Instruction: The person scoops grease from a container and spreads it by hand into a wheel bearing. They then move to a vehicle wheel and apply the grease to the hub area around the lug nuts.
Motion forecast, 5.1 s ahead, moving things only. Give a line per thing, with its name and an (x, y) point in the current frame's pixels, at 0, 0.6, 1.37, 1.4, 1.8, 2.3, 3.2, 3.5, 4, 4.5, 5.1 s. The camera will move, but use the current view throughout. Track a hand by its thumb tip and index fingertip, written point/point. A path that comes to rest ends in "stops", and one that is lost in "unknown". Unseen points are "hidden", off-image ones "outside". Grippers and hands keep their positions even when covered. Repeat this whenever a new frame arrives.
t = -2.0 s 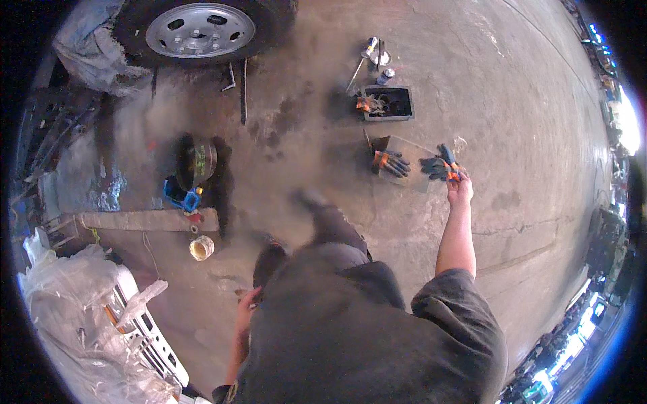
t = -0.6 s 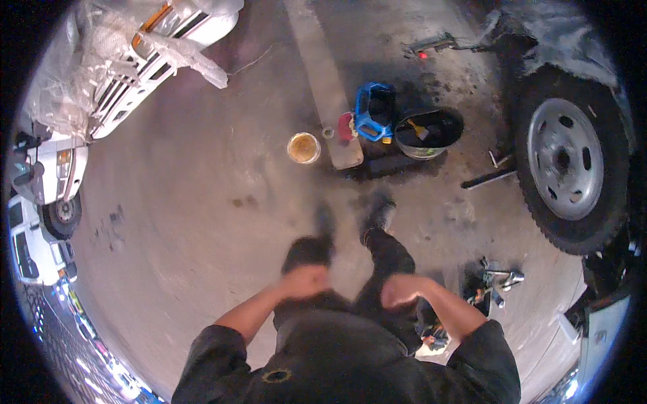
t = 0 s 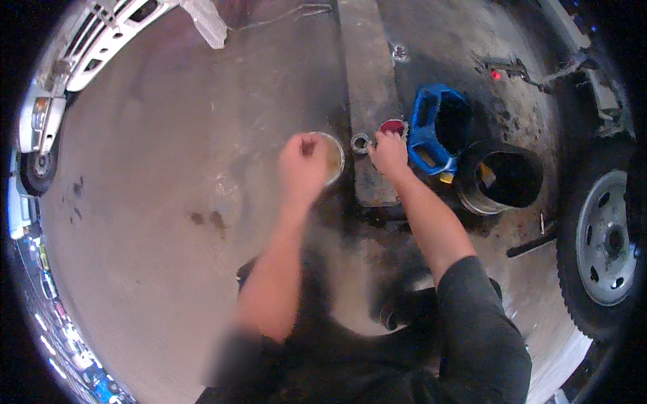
metal tapered roller wheel bearing: (361, 143) (354, 135) (343, 150) (342, 151) (355, 144) (393, 172) (395, 181) stops
left hand: (321, 141)/(318, 142) (329, 124)/(322, 118) (350, 154)/(375, 156) (348, 155)/(375, 157) (364, 148)/(380, 150) (391, 175)/(387, 161) (388, 177)/(399, 171) (387, 182)/(389, 166) (384, 177)/(393, 164) (389, 181)/(391, 164) (389, 180)/(395, 168)
right hand: (372, 147)/(380, 138) (360, 132)/(361, 126) (426, 139)/(412, 139) (426, 142)/(413, 142) (424, 143)/(403, 142) (451, 135)/(396, 127) (432, 129)/(367, 136) (445, 132)/(380, 128) (465, 127)/(387, 114) (456, 140)/(389, 127) (468, 130)/(389, 117)

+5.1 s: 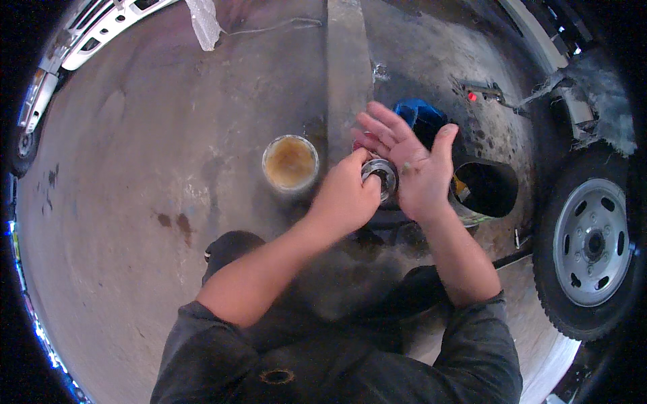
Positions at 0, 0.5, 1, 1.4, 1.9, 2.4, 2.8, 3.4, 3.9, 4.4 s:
metal tapered roller wheel bearing: (378, 179) (382, 175) (384, 188) (385, 178) (365, 181) (369, 166) (373, 166) (381, 171) (394, 201) (388, 183)
left hand: (369, 176)/(376, 166) (374, 177)/(375, 158) (374, 183)/(380, 164) (380, 176)/(391, 165) (368, 189)/(373, 189) (368, 160)/(380, 161) (372, 158)/(382, 161) (378, 171)/(384, 161) (387, 195)/(392, 181) (385, 181)/(399, 168)
right hand: (452, 123)/(373, 111) (440, 138)/(384, 125) (445, 121)/(380, 114) (426, 131)/(373, 130) (385, 200)/(376, 183) (409, 204)/(385, 132) (417, 156)/(395, 130) (445, 149)/(398, 126) (423, 110)/(381, 122) (438, 132)/(367, 131)

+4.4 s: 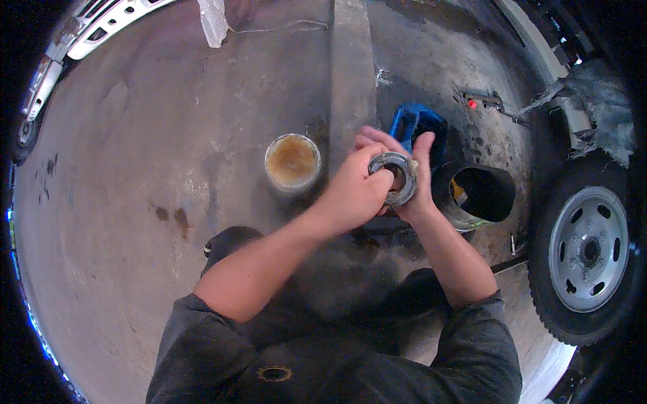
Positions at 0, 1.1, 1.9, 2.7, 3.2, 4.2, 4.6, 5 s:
metal tapered roller wheel bearing: (392, 179) (384, 166) (371, 142) (381, 152) (368, 157) (372, 192) (374, 194) (378, 175)
left hand: (390, 176)/(402, 165) (384, 146)/(397, 153) (312, 105)/(392, 129) (387, 155)/(393, 159) (370, 155)/(385, 156) (366, 191)/(364, 172) (372, 186)/(371, 171) (375, 172)/(380, 166)
right hand: (441, 131)/(372, 130) (477, 153)/(420, 114) (429, 193)/(384, 152) (451, 184)/(412, 119) (438, 173)/(408, 136) (387, 171)/(383, 150) (385, 171)/(377, 153) (440, 141)/(398, 135)

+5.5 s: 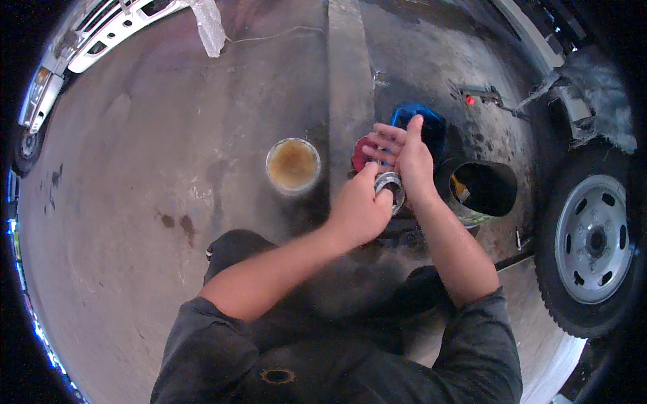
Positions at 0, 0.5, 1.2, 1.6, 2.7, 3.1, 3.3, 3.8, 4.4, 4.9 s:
metal tapered roller wheel bearing: (388, 192) (387, 173) (386, 187) (384, 175) (296, 138) (306, 159) (287, 148) (256, 135) (192, 120) (208, 122)
left hand: (385, 190)/(385, 177) (383, 170)/(397, 160) (381, 181)/(387, 167) (386, 169)/(394, 169) (287, 139)/(295, 134) (299, 170)/(295, 147) (286, 158)/(279, 129) (247, 132)/(248, 133) (202, 118)/(209, 116) (216, 116)/(227, 114)
right hand: (422, 114)/(376, 128) (425, 132)/(364, 132) (438, 119)/(377, 120) (428, 131)/(367, 132) (372, 136)/(369, 118) (318, 166)/(299, 118) (295, 154)/(279, 99) (275, 117)/(278, 94) (269, 155)/(280, 160) (269, 155)/(278, 161)

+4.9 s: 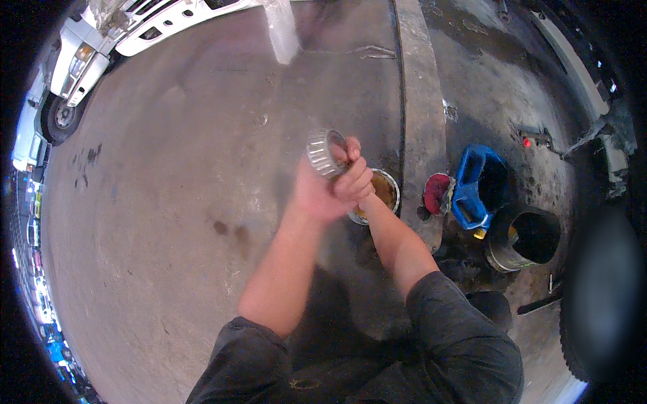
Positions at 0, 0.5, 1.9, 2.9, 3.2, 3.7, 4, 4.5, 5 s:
metal tapered roller wheel bearing: (329, 153) (380, 168) (456, 233) (460, 227) (457, 217) (469, 225) (471, 246) (465, 235) (468, 233)
left hand: (338, 147)/(353, 149) (377, 160)/(384, 161) (462, 225)/(470, 224) (458, 229)/(475, 213) (453, 215)/(457, 203) (464, 237)/(470, 213) (464, 242)/(473, 236) (468, 230)/(478, 227) (468, 235)/(469, 220)
right hand: (347, 179)/(352, 185) (412, 159)/(403, 171) (545, 235)/(485, 209) (489, 274)/(491, 207) (533, 216)/(489, 182) (514, 179)/(461, 180) (537, 194)/(488, 161) (532, 216)/(472, 166) (529, 192)/(472, 173)

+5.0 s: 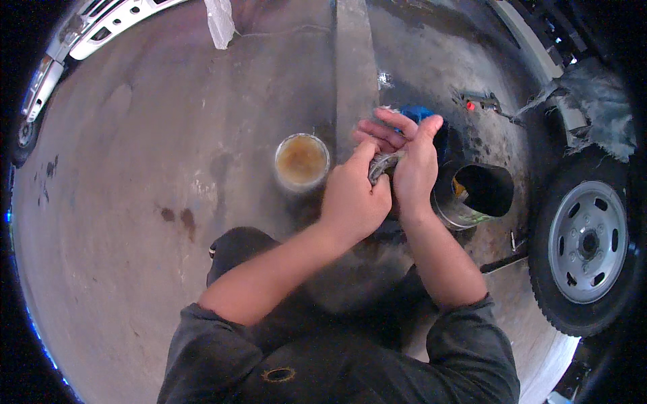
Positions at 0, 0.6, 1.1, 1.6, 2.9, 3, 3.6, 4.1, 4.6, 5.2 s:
metal tapered roller wheel bearing: (382, 169) (378, 172) (381, 167) (374, 167) (379, 159) (381, 157) (384, 162) (359, 147) (361, 162) (365, 153)
left hand: (382, 171)/(381, 156) (380, 165)/(391, 159) (377, 166)/(374, 150) (372, 166)/(386, 156) (381, 157)/(392, 147) (382, 157)/(394, 147) (377, 162)/(384, 150) (351, 152)/(355, 135) (354, 163)/(355, 146) (357, 153)/(365, 139)
right hand: (443, 119)/(380, 112) (465, 136)/(388, 99) (466, 131)/(398, 106) (468, 127)/(395, 92) (444, 125)/(381, 105) (432, 126)/(374, 115) (458, 118)/(395, 99) (439, 130)/(375, 105) (429, 116)/(367, 106) (443, 120)/(376, 101)

